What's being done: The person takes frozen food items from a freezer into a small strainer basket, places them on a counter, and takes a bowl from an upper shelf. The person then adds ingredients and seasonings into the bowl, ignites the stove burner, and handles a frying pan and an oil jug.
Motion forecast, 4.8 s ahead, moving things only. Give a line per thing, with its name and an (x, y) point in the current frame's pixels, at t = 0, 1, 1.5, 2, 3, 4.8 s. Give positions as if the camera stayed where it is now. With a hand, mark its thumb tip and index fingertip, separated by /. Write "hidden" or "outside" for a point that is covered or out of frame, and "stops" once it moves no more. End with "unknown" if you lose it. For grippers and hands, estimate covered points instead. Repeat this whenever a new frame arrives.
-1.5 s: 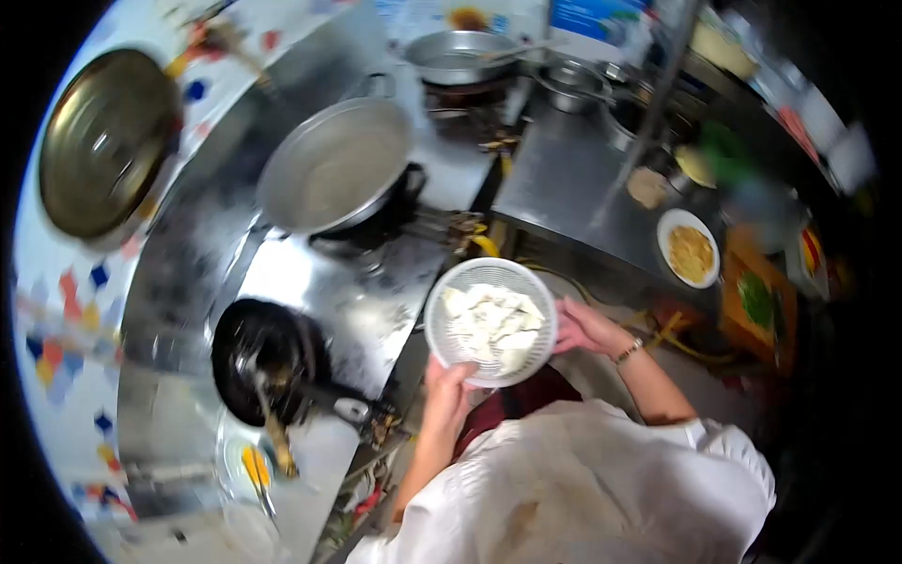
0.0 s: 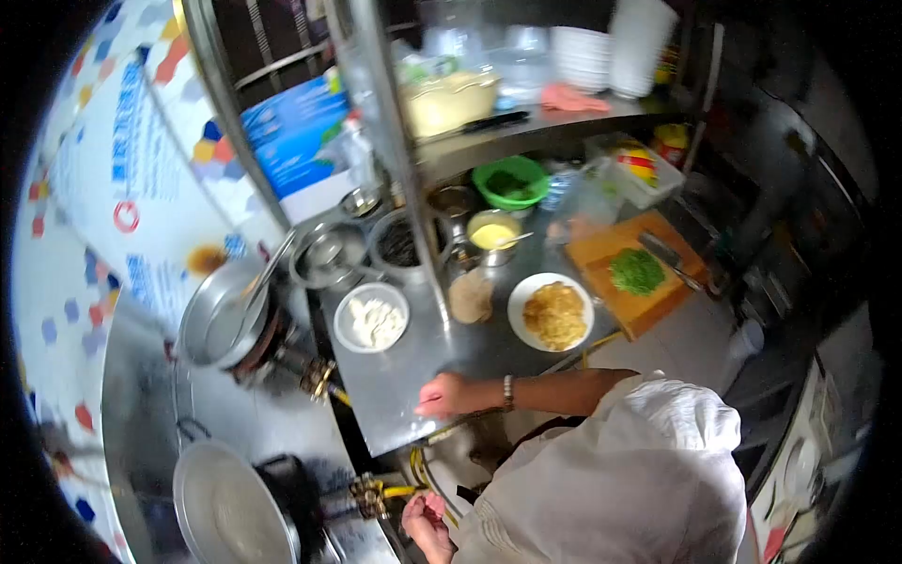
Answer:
white bowl: (581, 37) (604, 36) (602, 35) (602, 42) (607, 35) (434, 341)
left hand: (418, 499)/(421, 493) (510, 412)/(510, 411) (527, 416)/(531, 416) (531, 366)/(533, 365) (604, 39)/(583, 40) (460, 437)/(443, 432)
right hand: (425, 408)/(435, 409) (603, 51)/(608, 43) (602, 50)/(608, 44) (608, 48)/(612, 45) (610, 49)/(616, 45) (464, 343)/(458, 342)

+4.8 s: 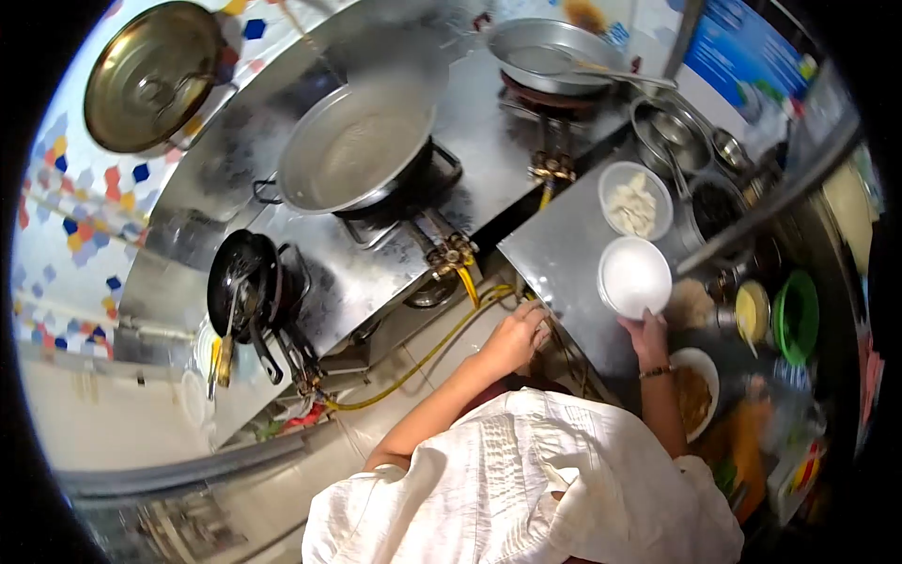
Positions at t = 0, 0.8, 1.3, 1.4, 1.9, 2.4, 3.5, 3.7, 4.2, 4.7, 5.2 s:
left hand: (545, 334)/(546, 315) (429, 277)/(437, 283) (436, 271)/(445, 277) (435, 270)/(445, 276) (432, 269)/(445, 276) (431, 269)/(445, 279) (431, 271)/(450, 278) (431, 271)/(449, 279) (431, 272)/(450, 278) (384, 145)/(393, 161) outside
right hand: (640, 310)/(639, 303) (504, 254)/(500, 260) (470, 237)/(482, 266) (470, 236)/(480, 266) (472, 247)/(475, 259) (471, 245)/(474, 255) (467, 239)/(476, 262) (467, 238)/(477, 262) (470, 246)/(473, 254) (473, 248)/(475, 253) (476, 262)/(475, 258)

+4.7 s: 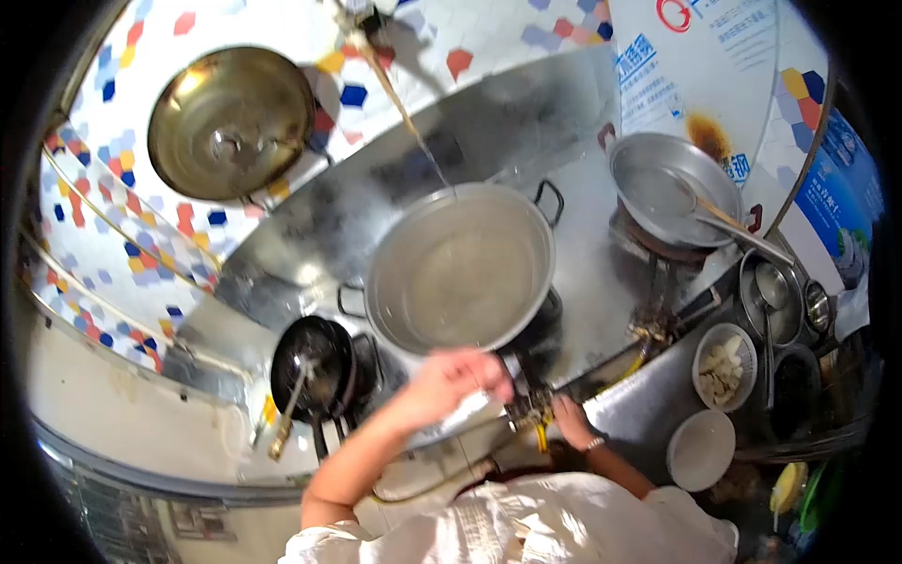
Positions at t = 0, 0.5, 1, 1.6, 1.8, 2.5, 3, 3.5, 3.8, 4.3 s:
left hand: (495, 360)/(501, 371) (385, 26)/(369, 12) (316, 137)/(321, 114) (509, 419)/(513, 424) (513, 419)/(517, 422) (512, 417)/(515, 423) (481, 442)/(493, 450) (475, 459)/(510, 461) (451, 498)/(501, 487) (549, 489)/(552, 468)
right hand: (555, 404)/(555, 406) (553, 415)/(553, 409) (555, 400)/(555, 402) (555, 405)/(552, 399) (555, 404)/(551, 399) (555, 405)/(552, 399) (561, 406)/(564, 404) (458, 501)/(454, 479) (524, 498)/(540, 474) (590, 501)/(565, 491)

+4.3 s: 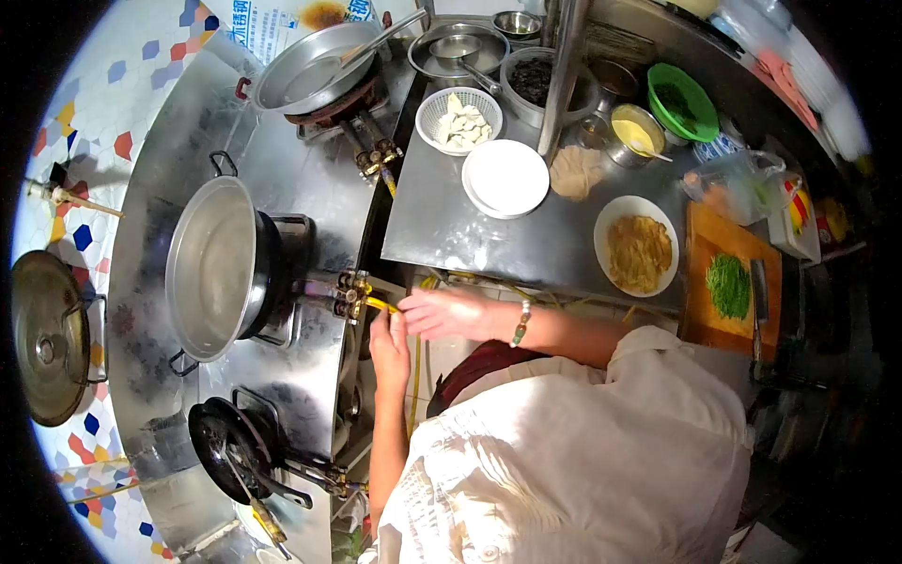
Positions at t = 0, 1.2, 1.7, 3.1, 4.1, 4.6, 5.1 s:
white bowl: (505, 178) (504, 190) (525, 196) (550, 200) stops
left hand: (398, 318)/(387, 306) (445, 147)/(443, 145) (491, 207)/(494, 214) (611, 238)/(615, 248) (571, 273)/(567, 276) (559, 266)/(556, 269) (568, 267)/(564, 272)
right hand: (420, 285)/(404, 304) (523, 216)/(513, 209) (541, 221)/(530, 222) (668, 200)/(664, 212) (600, 72)/(605, 71) (603, 69)/(606, 70) (607, 66)/(609, 68)

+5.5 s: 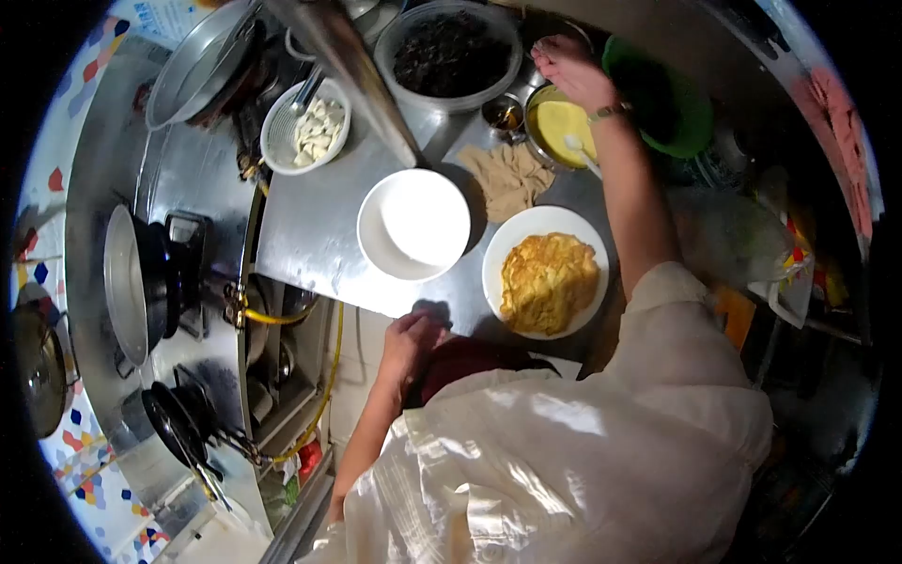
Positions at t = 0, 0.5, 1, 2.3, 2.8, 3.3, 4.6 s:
left hand: (427, 318)/(432, 314) (418, 326)/(422, 321) (403, 338)/(408, 332) (416, 324)/(420, 320) (419, 326)/(423, 320) stops
right hand: (533, 45)/(533, 51) (415, 204)/(412, 197) (395, 204)/(399, 197) (438, 205)/(438, 203) (539, 182)/(544, 184) (603, 147)/(607, 148) (597, 144)/(593, 140)

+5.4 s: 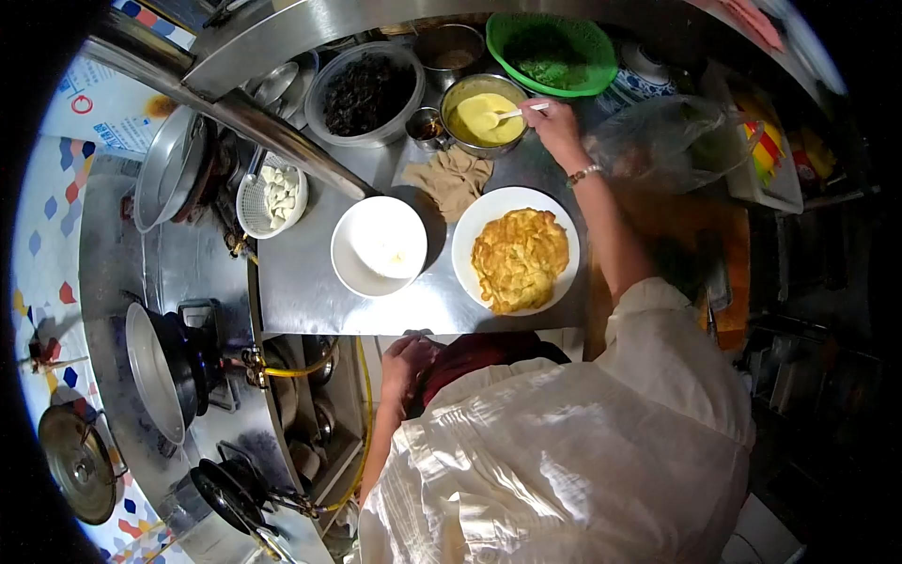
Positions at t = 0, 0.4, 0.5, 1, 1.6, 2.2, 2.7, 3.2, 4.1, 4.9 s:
white bowl: (379, 245) (379, 245) (379, 245) (379, 245) (379, 245) (379, 245) (378, 249) (331, 256) stops
white plastic spoon: (510, 114) (503, 117) (502, 117) (502, 117) (400, 214) (505, 118) stops
small steel oil jug: (426, 127) (426, 127) (426, 127) (426, 127) (426, 127) (426, 127) (426, 127) (425, 130) (403, 157) (338, 271)
small metal oil spoon: hidden hidden hidden hidden hidden hidden hidden (432, 133) (407, 167) (345, 285)
left hand: (418, 342)/(422, 336) (414, 346)/(417, 342) (412, 348)/(417, 343) (411, 352)/(414, 348) (408, 352)/(412, 350) (380, 340)/(384, 335) (368, 293)/(359, 283) (328, 296)/(335, 293) (395, 203)/(399, 202) (343, 299)/(346, 299)
right hand: (523, 108)/(523, 109) (525, 108)/(521, 109) (526, 108)/(522, 109) (531, 110)/(527, 109) (420, 205)/(413, 203) (536, 123)/(547, 120) (437, 156)/(443, 144) (434, 146)/(432, 150) (425, 178)/(429, 188) (376, 279)/(381, 272)

